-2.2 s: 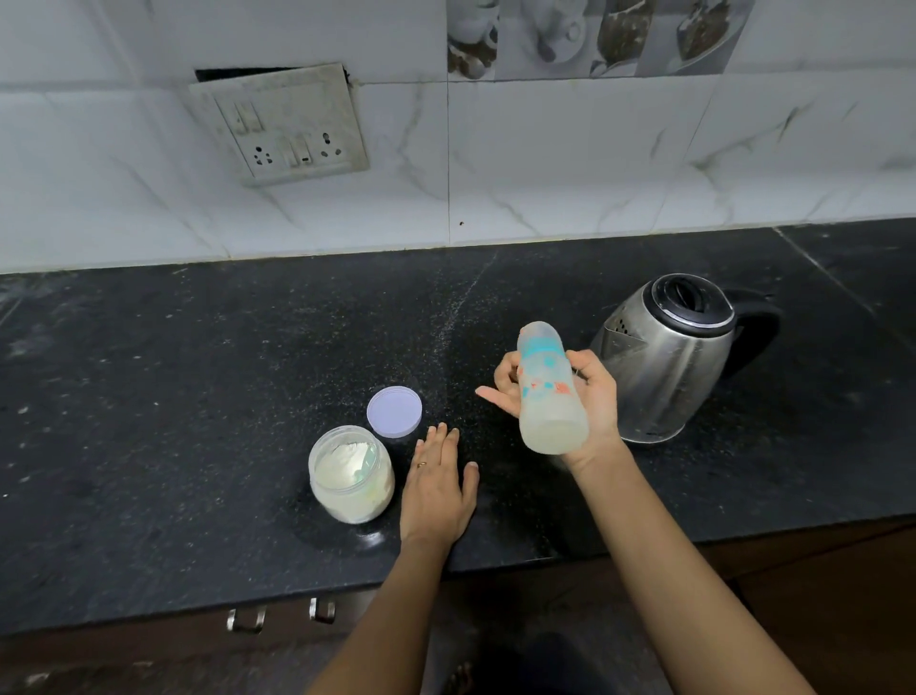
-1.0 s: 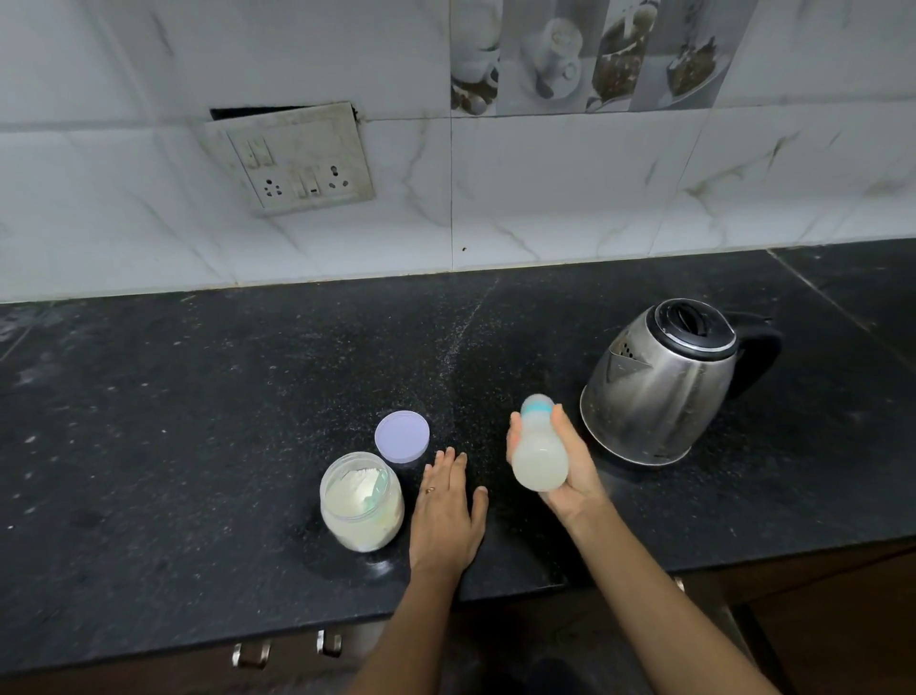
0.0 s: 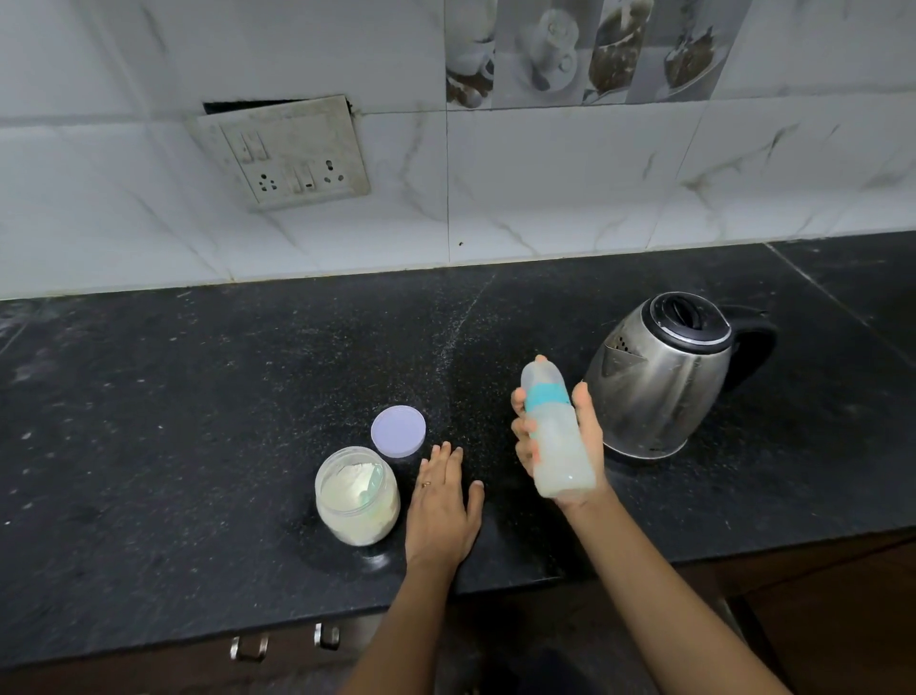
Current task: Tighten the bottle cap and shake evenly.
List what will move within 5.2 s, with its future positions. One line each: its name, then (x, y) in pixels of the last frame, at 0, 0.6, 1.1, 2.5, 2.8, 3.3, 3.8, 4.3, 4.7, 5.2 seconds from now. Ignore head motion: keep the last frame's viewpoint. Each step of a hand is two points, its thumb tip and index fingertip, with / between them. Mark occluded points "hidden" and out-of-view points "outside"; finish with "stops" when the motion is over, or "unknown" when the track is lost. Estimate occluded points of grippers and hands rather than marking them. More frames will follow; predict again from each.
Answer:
baby bottle with teal collar: (555, 430) (557, 401) hidden (554, 412) (548, 429) (551, 439) (554, 439) (547, 448) (542, 455) (539, 441)
right hand: (560, 376)/(511, 388) (568, 358)/(519, 367) unknown

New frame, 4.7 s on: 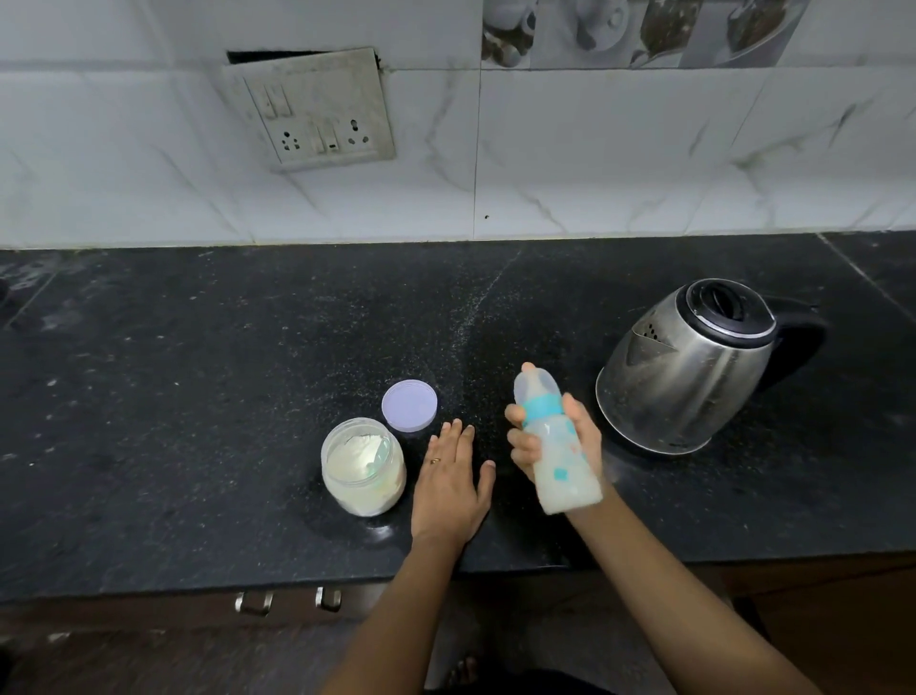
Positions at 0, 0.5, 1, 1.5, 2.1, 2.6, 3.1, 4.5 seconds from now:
baby bottle with teal collar: (555, 441) (553, 427) (551, 413) (550, 422) (551, 389) (524, 340) (548, 401) (555, 385)

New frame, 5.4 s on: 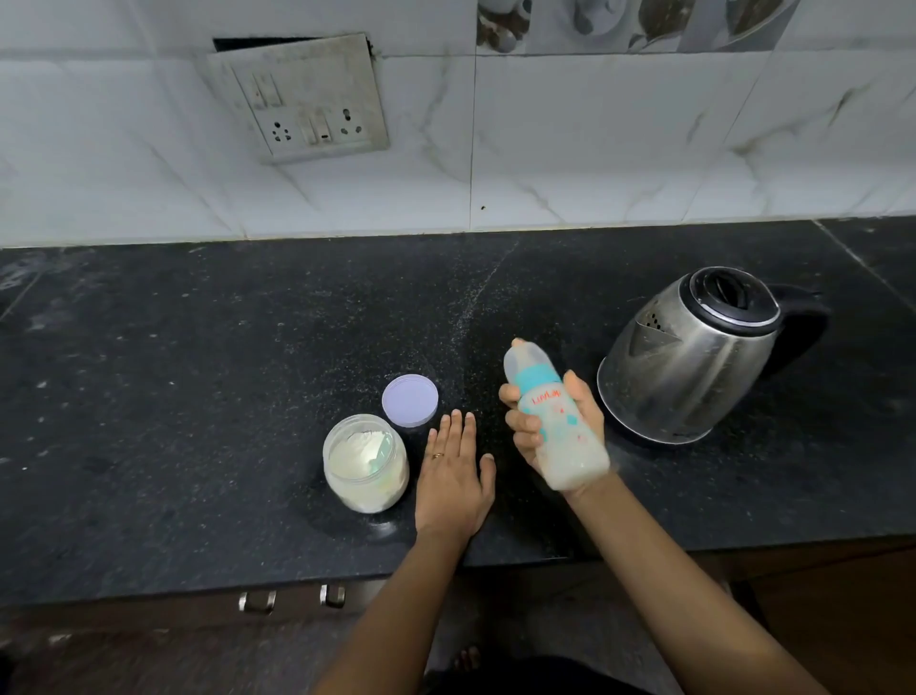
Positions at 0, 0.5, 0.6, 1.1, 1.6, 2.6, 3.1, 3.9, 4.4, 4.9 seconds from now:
baby bottle with teal collar: (554, 417) (574, 434) (567, 426) (585, 402) (587, 412) (564, 387) (540, 394) (543, 405) (556, 429) (559, 413)
right hand: (543, 372)/(501, 378) (554, 382)/(511, 395) (564, 380)/(521, 386) (571, 350)/(524, 354) (564, 363)/(524, 378) (564, 353)/(512, 359) (527, 359)/(487, 358) (520, 371)/(493, 366) (536, 376)/(509, 366) (540, 368)/(504, 376)

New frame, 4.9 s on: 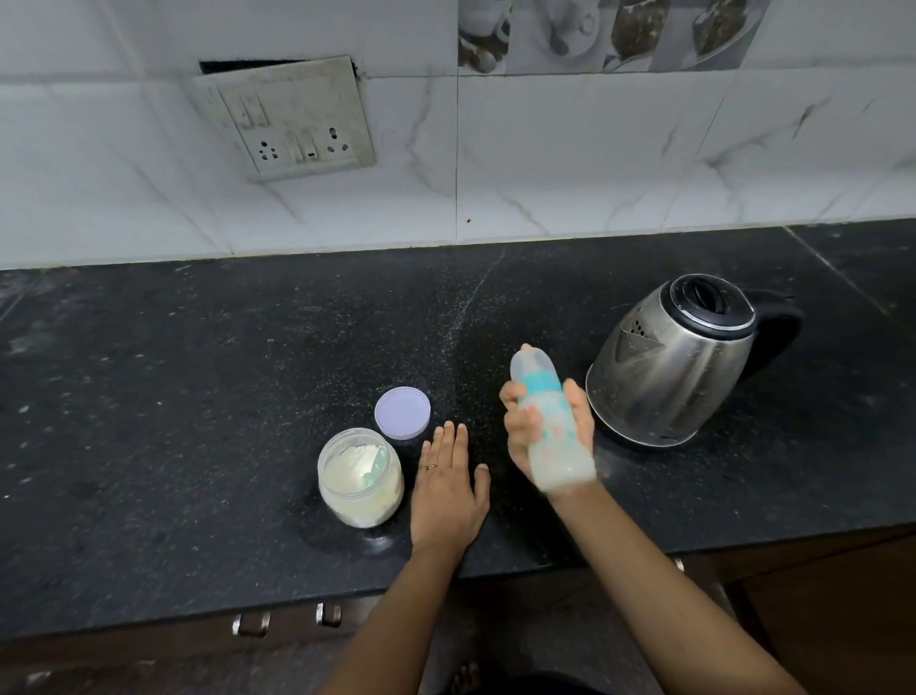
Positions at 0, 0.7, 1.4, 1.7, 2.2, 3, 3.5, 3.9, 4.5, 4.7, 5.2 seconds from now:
baby bottle with teal collar: (550, 420) (565, 418) (539, 397) (545, 379) (524, 383) (536, 404) (536, 421) (533, 389) (551, 409) (537, 408) (563, 386)
right hand: (530, 377)/(495, 386) (555, 371)/(512, 373) (555, 359)/(502, 364) (546, 349)/(507, 352) (547, 358)/(514, 355) (540, 382)/(496, 379) (511, 390)/(475, 387) (544, 361)/(495, 360) (537, 376)/(498, 374) (544, 380)/(502, 371) (553, 363)/(497, 352)

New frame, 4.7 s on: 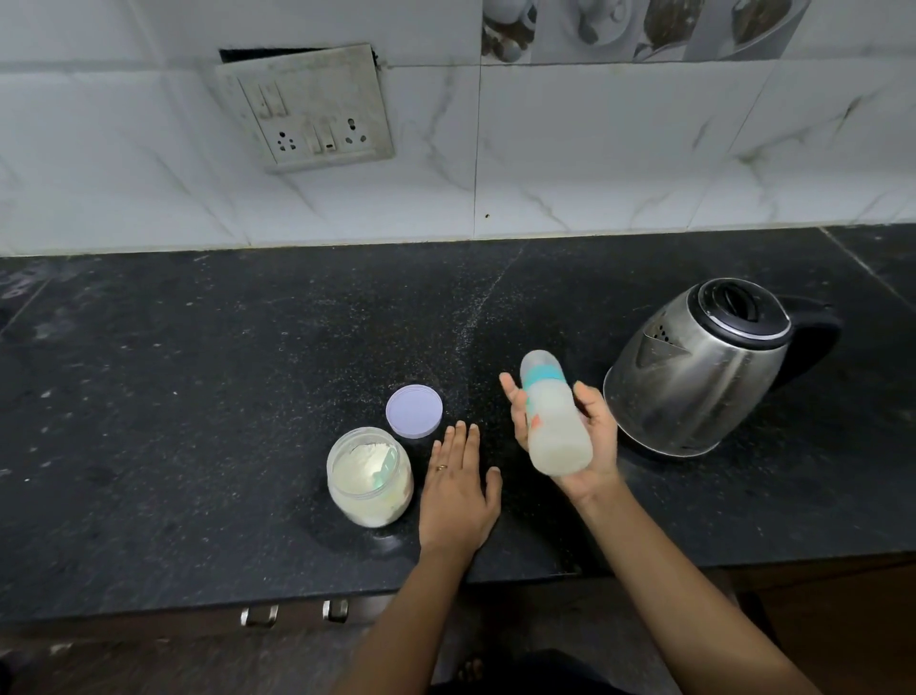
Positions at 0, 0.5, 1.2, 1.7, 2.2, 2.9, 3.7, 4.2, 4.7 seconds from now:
baby bottle with teal collar: (552, 414) (582, 395) (576, 430) (561, 408) (576, 435) (547, 400) (590, 382) (570, 376) (557, 374)
right hand: (561, 386)/(517, 374) (572, 370)/(513, 355) (552, 384)/(522, 386) (558, 366)/(517, 363) (554, 394)/(505, 404) (564, 386)/(528, 364) (584, 338)/(527, 345) (578, 337)/(524, 333) (584, 332)/(540, 325)

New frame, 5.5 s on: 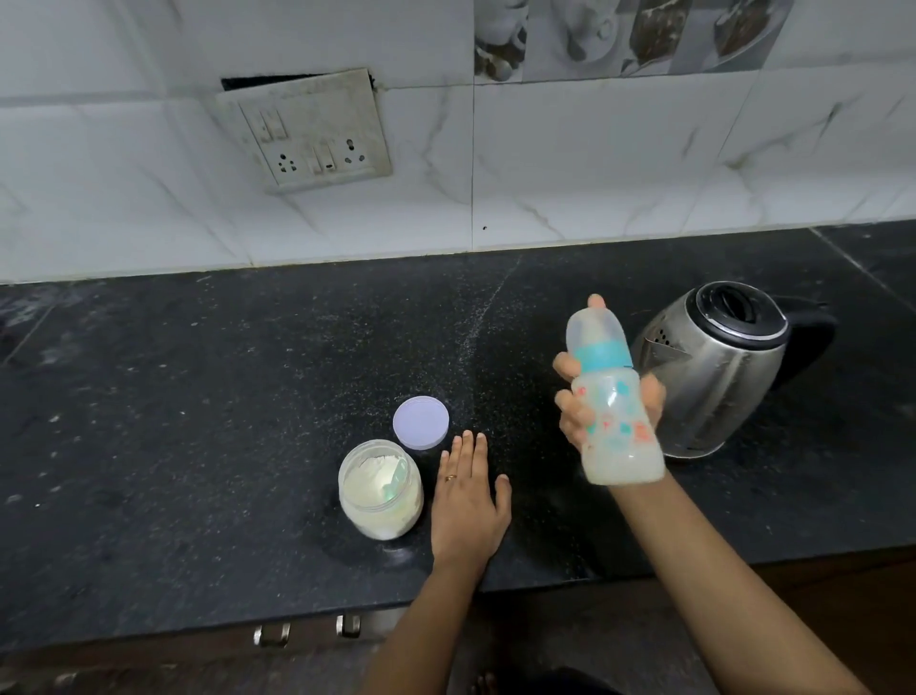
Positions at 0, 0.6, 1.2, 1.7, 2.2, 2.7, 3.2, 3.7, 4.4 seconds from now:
baby bottle with teal collar: (613, 398) (581, 385) (578, 382) (563, 394) (569, 398) (553, 436) (559, 433) (552, 410) (569, 410)
right hand: (583, 342)/(535, 343) (591, 337)/(540, 344) (590, 336)/(541, 329) (571, 352)/(530, 349) (577, 357)/(527, 362) (545, 398)/(507, 406) (555, 391)/(519, 391) (555, 377)/(509, 370) (567, 380)/(520, 377)

